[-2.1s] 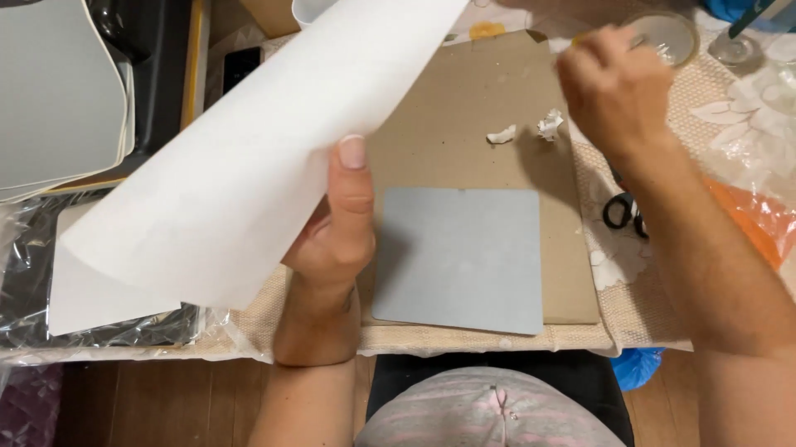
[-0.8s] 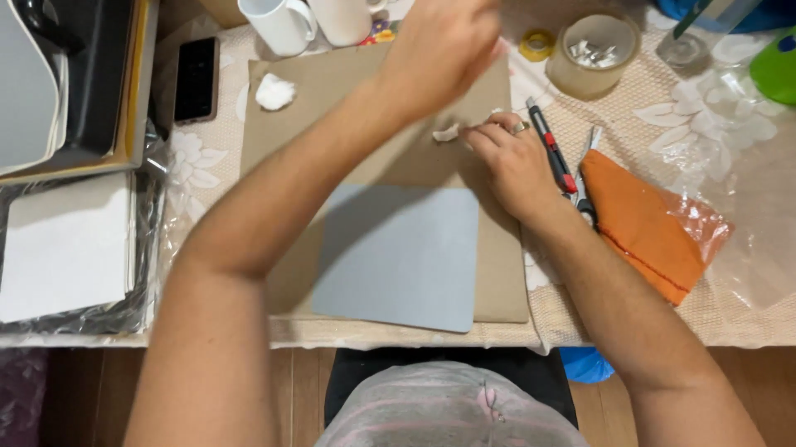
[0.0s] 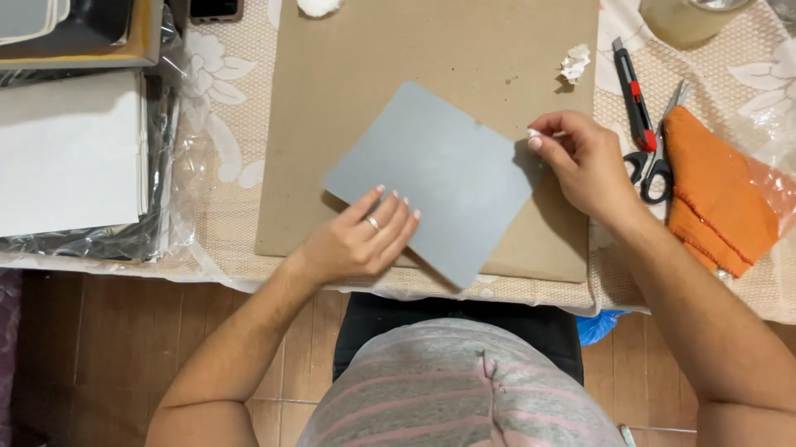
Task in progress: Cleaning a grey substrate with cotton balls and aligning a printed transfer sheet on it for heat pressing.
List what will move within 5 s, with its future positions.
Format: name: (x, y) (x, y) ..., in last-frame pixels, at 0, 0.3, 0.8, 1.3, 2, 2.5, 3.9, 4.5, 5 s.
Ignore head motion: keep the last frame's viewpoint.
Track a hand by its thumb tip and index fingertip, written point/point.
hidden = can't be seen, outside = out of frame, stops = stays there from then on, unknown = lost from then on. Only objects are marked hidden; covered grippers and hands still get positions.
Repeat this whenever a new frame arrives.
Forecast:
grey rectangular pad: (435, 183) (383, 140) stops
small cotton wad: (534, 134) (497, 184) (448, 148) (442, 165) (445, 161) (441, 154) (446, 148) (446, 155) (480, 114)
left hand: (411, 231)/(415, 219) (325, 118)/(343, 109) (449, 209)/(461, 115) (449, 211)/(459, 116) (449, 210)/(460, 116) (448, 210)/(459, 117) (449, 210)/(459, 118) (448, 210)/(460, 115) (432, 146)/(415, 59)
right hand: (533, 142)/(533, 129) (500, 193)/(501, 176) (457, 156)/(454, 148) (452, 171)/(448, 167) (454, 172)/(454, 171) (450, 163)/(448, 157) (458, 164)/(455, 160) (462, 163)/(458, 160) (488, 122)/(485, 114)

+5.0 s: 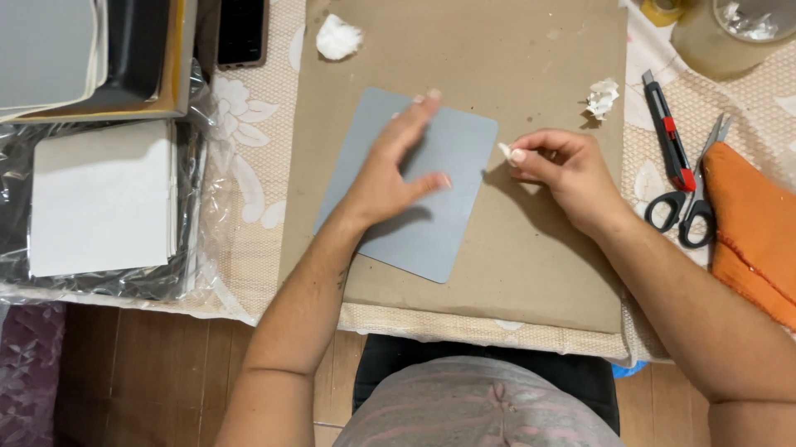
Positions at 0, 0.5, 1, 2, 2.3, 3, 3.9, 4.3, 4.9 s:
small cotton wad: (505, 150) (483, 129) (500, 155) (487, 195) (480, 198) (495, 196) (470, 226) (482, 198) (480, 215)
left hand: (455, 185)/(437, 98) (322, 147)/(306, 134) (380, 264)/(377, 289) (477, 265)/(496, 140) (478, 266)/(494, 136) stops
right hand: (513, 157)/(510, 149) (494, 131)/(481, 118) (511, 153)/(499, 151) (499, 197)/(493, 193) (487, 204)/(483, 201) (501, 199)/(500, 193) (476, 226)/(474, 223) (487, 201)/(486, 201) (491, 211)/(482, 212)

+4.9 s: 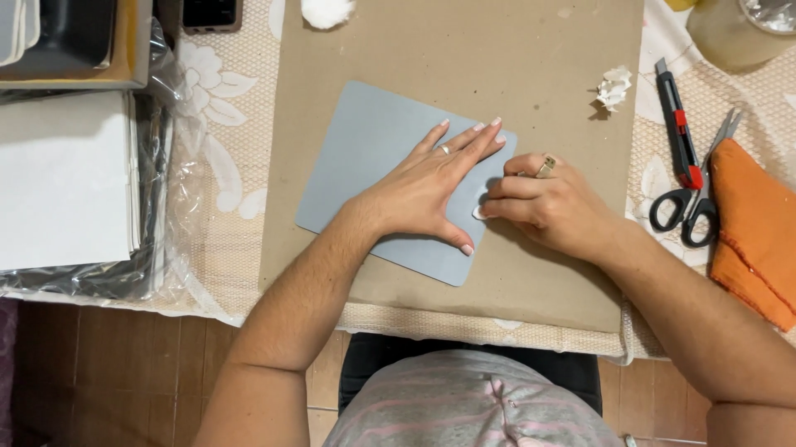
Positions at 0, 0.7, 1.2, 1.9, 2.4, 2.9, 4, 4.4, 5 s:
grey rectangular pad: (407, 181) (408, 183) (415, 186) (400, 161) (405, 174) (399, 164) stops
small cotton wad: (479, 212) (476, 215) (538, 161) (572, 122) (482, 152) (459, 210) (459, 169) (458, 213) (458, 206)
left hand: (473, 261)/(499, 123) (472, 262)/(499, 125) (438, 168)/(463, 82) (353, 119)/(345, 109) (462, 255)/(473, 127) (466, 258)/(464, 128) (459, 258)/(463, 121) stops
right hand: (491, 208)/(481, 209) (487, 210)/(479, 213) (548, 164)/(548, 158) (581, 121)/(582, 123) (489, 155)/(484, 145) (468, 214)/(459, 210) (468, 166)/(466, 168) (467, 213)/(458, 210) (466, 205)/(460, 203)

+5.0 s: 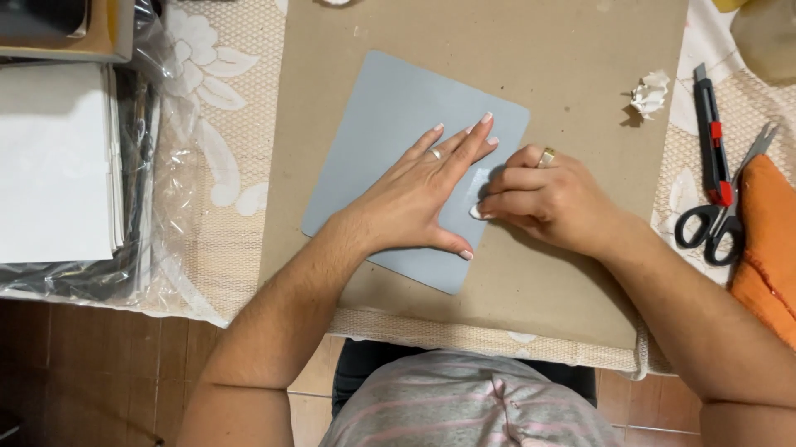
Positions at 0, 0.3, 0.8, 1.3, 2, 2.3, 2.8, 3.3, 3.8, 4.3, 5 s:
grey rectangular pad: (415, 171) (414, 173) (417, 172) (418, 173) (415, 172) (416, 172) (418, 175) (447, 188) (434, 170) (426, 181) (423, 174)
small cotton wad: (476, 212) (470, 213) (475, 213) (485, 206) (484, 193) (492, 210) (485, 196) (514, 152) (607, 77) (513, 198) (504, 219)
left hand: (471, 267)/(490, 121) (468, 269)/(487, 121) (468, 267)/(490, 119) (468, 267)/(489, 122) (470, 264)/(488, 119) (469, 266)/(489, 120) (488, 204)/(453, 72) (392, 132)/(345, 81) (354, 195)/(336, 186) (469, 268)/(445, 139) (481, 285)/(521, 139)
right hand: (484, 212)/(479, 209) (479, 215)/(473, 211) (481, 221)/(477, 216) (493, 213)/(487, 209) (497, 190)/(491, 186) (493, 221)/(498, 197) (489, 196)/(488, 191) (520, 154)/(524, 149) (612, 86)/(617, 85) (523, 199)/(521, 190) (514, 203)/(506, 211)

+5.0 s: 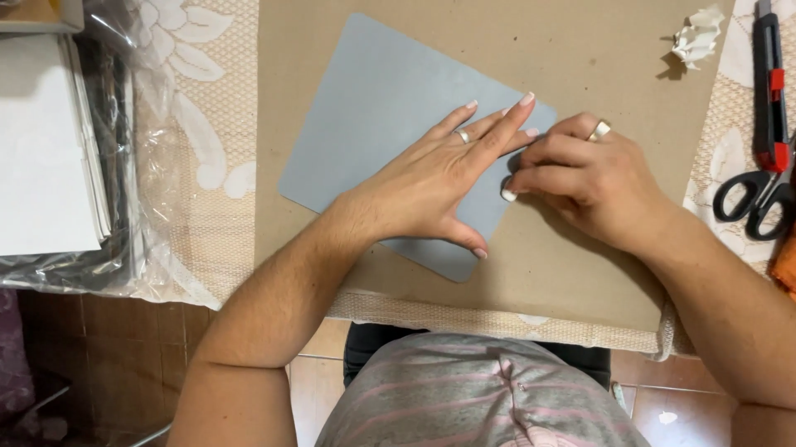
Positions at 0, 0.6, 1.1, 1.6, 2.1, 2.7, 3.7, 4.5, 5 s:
small cotton wad: (509, 195) (471, 213) (476, 198) (487, 219) (482, 187) (482, 209) (478, 201) (499, 189) (484, 191)
right hand: (521, 177)/(511, 186) (483, 215)/(477, 210) (489, 193)/(486, 193) (494, 211)/(490, 211) (500, 178)/(489, 182) (490, 209)/(482, 204) (488, 198)/(481, 199) (509, 187)/(500, 183) (493, 192)/(486, 191)

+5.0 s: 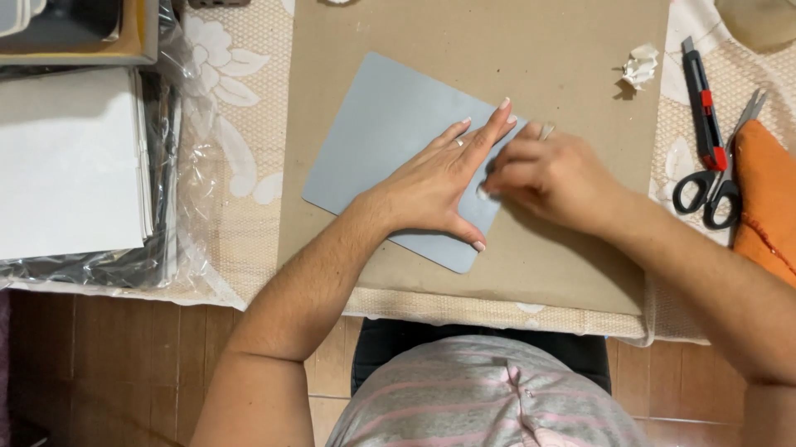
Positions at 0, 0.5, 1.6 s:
small cotton wad: (483, 192) (498, 199) (550, 143)
left hand: (482, 260)/(504, 108) (483, 259)/(506, 104) (367, 83)/(355, 126)
right hand: (491, 193)/(485, 192) (503, 201)/(500, 198) (557, 148)/(558, 124)

